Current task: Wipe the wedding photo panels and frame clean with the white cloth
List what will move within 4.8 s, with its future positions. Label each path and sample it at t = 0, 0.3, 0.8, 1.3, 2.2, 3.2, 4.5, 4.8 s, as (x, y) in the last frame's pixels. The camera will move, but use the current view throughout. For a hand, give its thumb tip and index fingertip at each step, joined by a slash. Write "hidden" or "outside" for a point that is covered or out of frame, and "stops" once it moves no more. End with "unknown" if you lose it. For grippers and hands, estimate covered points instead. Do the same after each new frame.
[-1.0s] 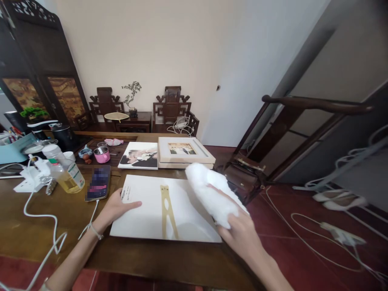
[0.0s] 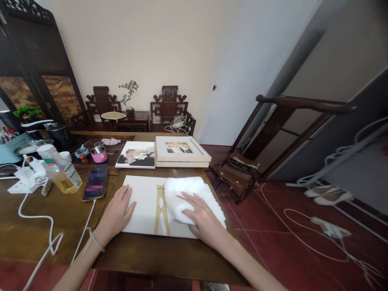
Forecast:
fluffy white cloth: (191, 200) (184, 184) (194, 212) (189, 198) (196, 217) (192, 220) (158, 211) (157, 190)
right hand: (199, 223)/(182, 218) (187, 200)/(177, 198) (210, 243)/(192, 244) (192, 219)/(180, 218) (208, 249)/(192, 246) (200, 246)/(190, 247) (148, 245)/(141, 231) (146, 213)/(140, 204)

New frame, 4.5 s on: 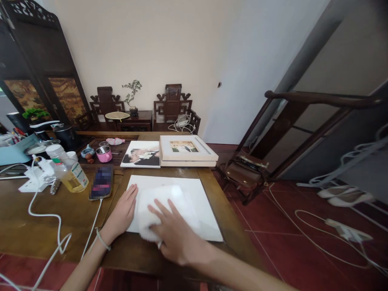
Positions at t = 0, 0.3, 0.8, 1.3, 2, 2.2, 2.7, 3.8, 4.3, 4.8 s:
fluffy white cloth: (165, 211) (163, 190) (165, 187) (154, 223) (149, 177) (182, 181) (198, 213) (192, 184) (211, 237) (192, 187)
left hand: (135, 201)/(140, 187) (135, 201)/(140, 187) (136, 200)/(140, 187) (131, 193)/(138, 185) (139, 201)/(144, 192) stops
right hand: (156, 245)/(148, 231) (153, 212)/(146, 204) (154, 205)/(148, 195) (150, 258)/(140, 248) (140, 181)/(141, 184) (173, 180)/(171, 181) (200, 235)/(198, 235) (186, 197)/(185, 199) (228, 272)/(210, 276) (192, 204)/(183, 202)

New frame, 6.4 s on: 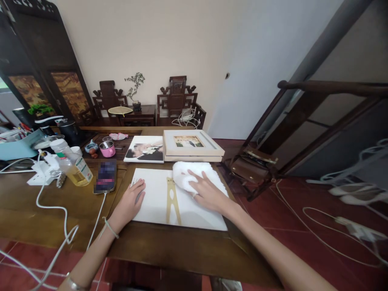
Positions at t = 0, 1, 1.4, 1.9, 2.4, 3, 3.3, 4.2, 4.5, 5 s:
fluffy white cloth: (196, 179) (201, 194) (194, 183) (181, 217) (182, 215) (160, 189) (167, 219) (164, 175) (161, 173) (212, 214)
left hand: (144, 193)/(149, 187) (144, 192)/(148, 185) (144, 192)/(149, 185) (143, 195)/(149, 183) (143, 195)/(149, 184) (136, 185)/(141, 176) (139, 188)/(144, 179) (146, 197)/(152, 189) (145, 197)/(150, 189) (146, 198)/(149, 186)
right hand: (194, 193)/(187, 191) (205, 217)/(193, 215) (189, 195)/(183, 197) (179, 250)/(164, 236) (171, 248)/(160, 233) (148, 211)/(143, 204) (156, 242)/(149, 229) (151, 183)/(151, 184) (149, 175)/(153, 178) (220, 239)/(209, 241)

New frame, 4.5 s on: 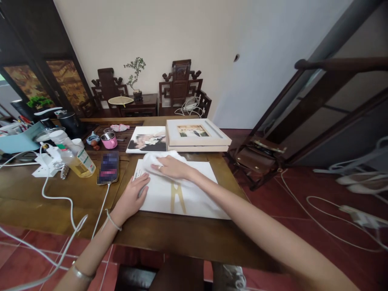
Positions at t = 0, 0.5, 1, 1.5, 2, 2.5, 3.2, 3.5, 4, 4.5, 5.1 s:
fluffy white cloth: (164, 163) (217, 204) (201, 165) (215, 197) (210, 190) (201, 164) (201, 179) (188, 185) (185, 170) (186, 209) (175, 214)
right hand: (152, 166)/(155, 169) (224, 228)/(213, 229) (194, 174)/(191, 174) (227, 219)/(216, 220) (215, 216)/(202, 215) (202, 179)/(190, 177) (202, 194)/(190, 192) (186, 208)/(173, 201) (180, 184)/(171, 178) (173, 241)/(165, 229) (155, 247)/(152, 236)

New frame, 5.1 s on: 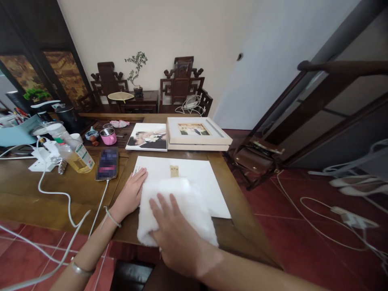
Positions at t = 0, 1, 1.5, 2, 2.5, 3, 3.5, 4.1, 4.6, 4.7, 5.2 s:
fluffy white cloth: (175, 212) (175, 178) (168, 158) (215, 203) (200, 161) (211, 188) (214, 198) (191, 168) (187, 186) (184, 169) (183, 215)
right hand: (154, 244)/(151, 233) (172, 195)/(163, 189) (165, 165)/(160, 166) (230, 233)/(211, 233) (203, 173)/(193, 174) (232, 221)/(213, 222) (217, 214)/(202, 214) (184, 179)/(175, 176) (190, 210)/(176, 205) (181, 187)/(171, 182) (167, 251)/(160, 235)

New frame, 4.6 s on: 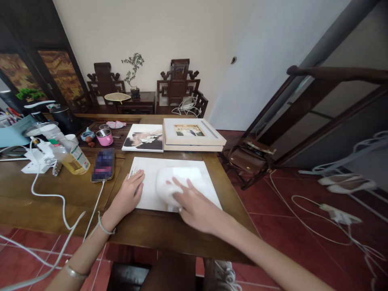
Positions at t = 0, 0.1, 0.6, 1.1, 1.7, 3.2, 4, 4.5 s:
fluffy white cloth: (182, 186) (180, 170) (178, 214) (173, 170) (169, 166) (203, 167) (199, 169) (201, 177)
right hand: (185, 210)/(171, 205) (176, 187)/(166, 182) (162, 251)/(155, 235) (161, 186)/(155, 179) (156, 179)/(151, 171) (207, 182)/(197, 183) (196, 184)/(187, 183) (203, 191)/(195, 192)

